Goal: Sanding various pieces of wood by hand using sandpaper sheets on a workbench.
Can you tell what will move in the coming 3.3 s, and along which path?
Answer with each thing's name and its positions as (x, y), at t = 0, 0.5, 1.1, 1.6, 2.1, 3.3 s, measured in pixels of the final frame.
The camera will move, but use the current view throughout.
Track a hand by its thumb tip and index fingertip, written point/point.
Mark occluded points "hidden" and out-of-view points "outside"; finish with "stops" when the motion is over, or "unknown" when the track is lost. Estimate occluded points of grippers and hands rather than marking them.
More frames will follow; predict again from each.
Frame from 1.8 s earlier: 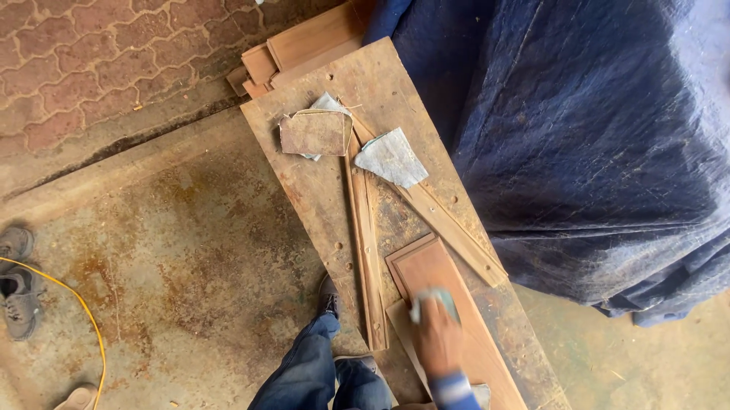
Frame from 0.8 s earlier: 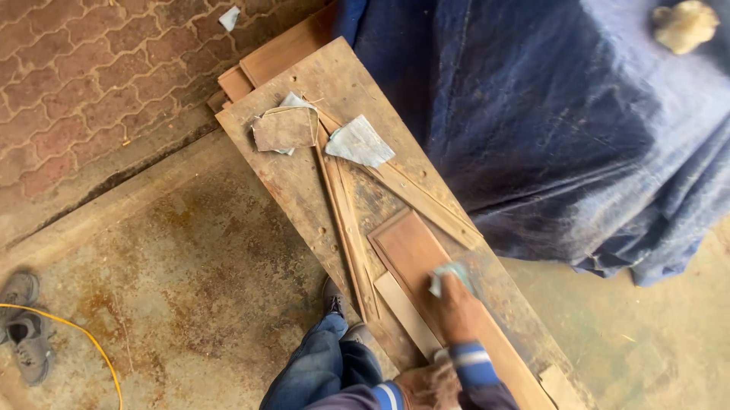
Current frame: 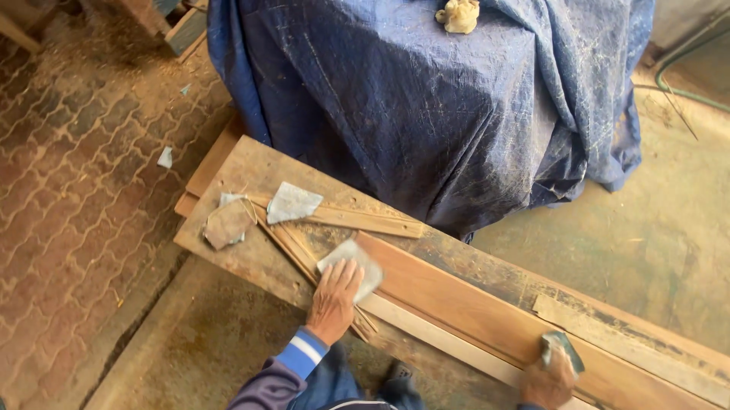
folded green-and-white sandpaper: (561, 352) (471, 305) (463, 345) (430, 319) (432, 317) (361, 297)
folded gray sandpaper pad: (349, 270) (336, 276) (353, 253) (355, 249) (352, 249) (346, 249)
left hand: (347, 293)/(358, 266) (325, 287)/(349, 267) (349, 262)/(356, 251) (351, 255)/(353, 251) (348, 258)/(357, 247) (348, 260)/(349, 250)
right hand: (539, 348)/(542, 339) (453, 312)/(459, 294) (439, 347)/(447, 330) (412, 325)/(416, 306) (423, 325)/(425, 307) (356, 309)/(353, 293)

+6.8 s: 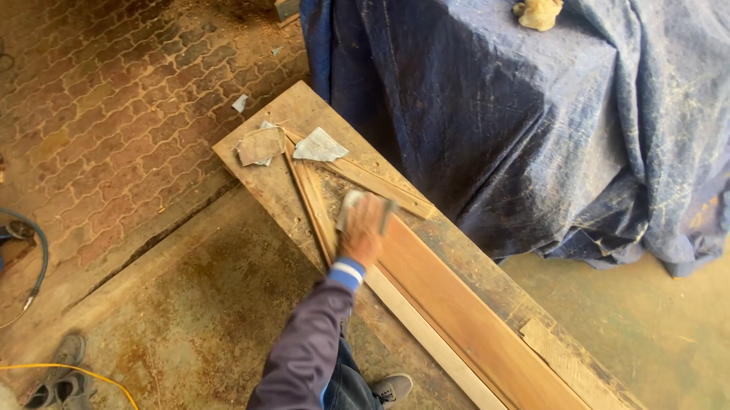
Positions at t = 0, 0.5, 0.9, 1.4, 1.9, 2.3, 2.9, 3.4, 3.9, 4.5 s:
folded green-and-white sandpaper: hidden hidden outside outside (496, 338) (418, 259) (407, 245) (448, 302) (471, 333) (457, 331)
folded gray sandpaper pad: (365, 213) (481, 348) (409, 259) (384, 234) (406, 306) (390, 302) (405, 318) (410, 219) stops
left hand: (385, 233)/(391, 206) (476, 363)/(496, 336) (425, 281)/(432, 248) (404, 263)/(407, 227) (392, 325)/(426, 316) (378, 310)/(404, 311) (384, 300)/(392, 312) (397, 229)/(419, 229) (407, 225)/(418, 223) (406, 227)/(415, 226)

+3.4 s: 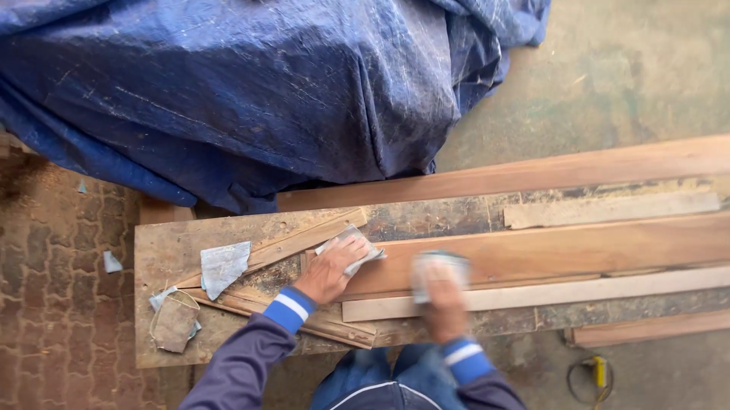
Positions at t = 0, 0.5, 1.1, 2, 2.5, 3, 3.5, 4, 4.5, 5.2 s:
folded green-and-white sandpaper: (440, 274) (477, 281) (468, 292) (341, 303) (477, 291) (515, 277) (372, 281) (359, 282) (428, 278) (431, 276)
folded gray sandpaper pad: (352, 249) (357, 242) (357, 245) (351, 244) (347, 242) (338, 240) (338, 241) (337, 243) (336, 244) (344, 274)
left hand: (352, 268)/(367, 249) (355, 256)/(361, 242) (357, 259)/(362, 246) (355, 256)/(360, 241) (352, 259)/(359, 242) (344, 255)/(351, 238) (346, 256)/(352, 237) (346, 258)/(354, 240) (342, 259)/(349, 241) (353, 290)/(364, 264)
right hand: (432, 294)/(429, 269) (463, 304)/(453, 276) (449, 317)/(444, 287) (341, 317)/(330, 300) (455, 304)/(452, 289) (497, 286)/(495, 274) (375, 299)/(365, 277) (366, 306)/(353, 281) (416, 299)/(414, 271) (430, 286)/(430, 265)

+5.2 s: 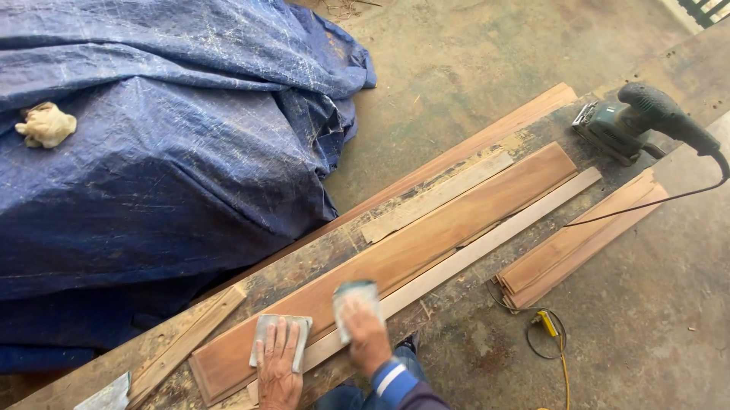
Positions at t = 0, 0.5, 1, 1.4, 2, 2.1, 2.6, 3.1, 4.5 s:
folded green-and-white sandpaper: (357, 306) (456, 246) (537, 181) (416, 264) (409, 293) (440, 272) (257, 407) (363, 347) (486, 248)
folded gray sandpaper pad: (281, 342) (268, 343) (261, 371) (274, 340) (286, 332) (282, 330) (168, 408) (175, 403) (280, 346)
left hand: (297, 352)/(296, 323) (287, 343)/(277, 323) (264, 356)/(256, 339) (292, 345)/(281, 322) (302, 347)/(292, 315) (293, 344)/(286, 319) outside/(176, 395) outside/(187, 397) (308, 340)/(282, 323)
right hand: (360, 316)/(352, 297) (448, 268)/(444, 248) (504, 215)/(491, 195) (428, 275)/(412, 258) (424, 314)/(402, 293) (445, 301)/(424, 281) outside (358, 386)/(342, 355) (476, 268)/(467, 254)

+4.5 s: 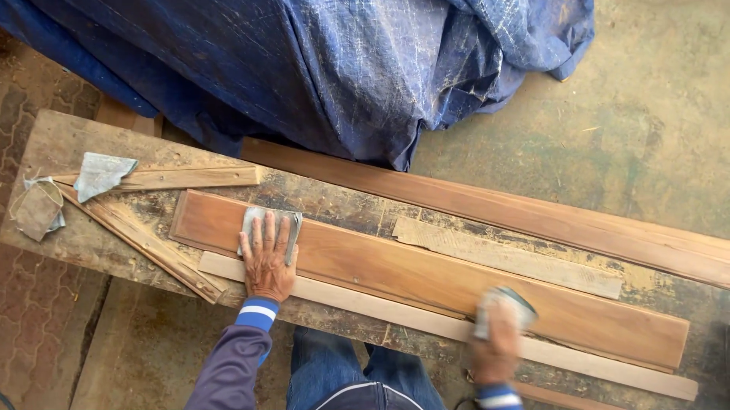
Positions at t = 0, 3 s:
folded green-and-white sandpaper: (504, 311) (196, 178)
right hand: (479, 317)/(483, 300) (215, 207)/(189, 201)

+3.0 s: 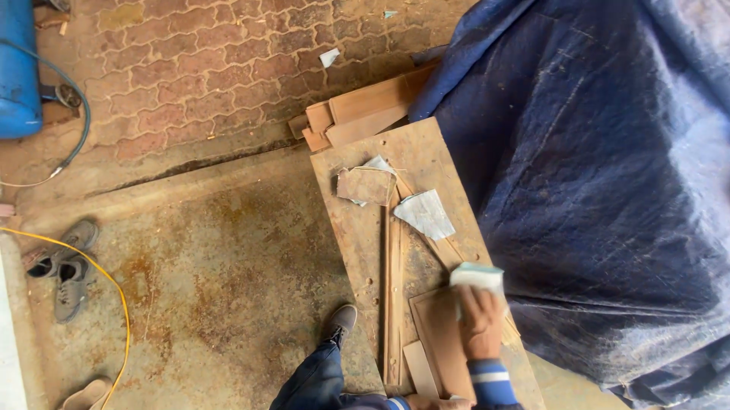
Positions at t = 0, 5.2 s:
right hand: (461, 313)/(453, 288) (451, 303)/(441, 283)

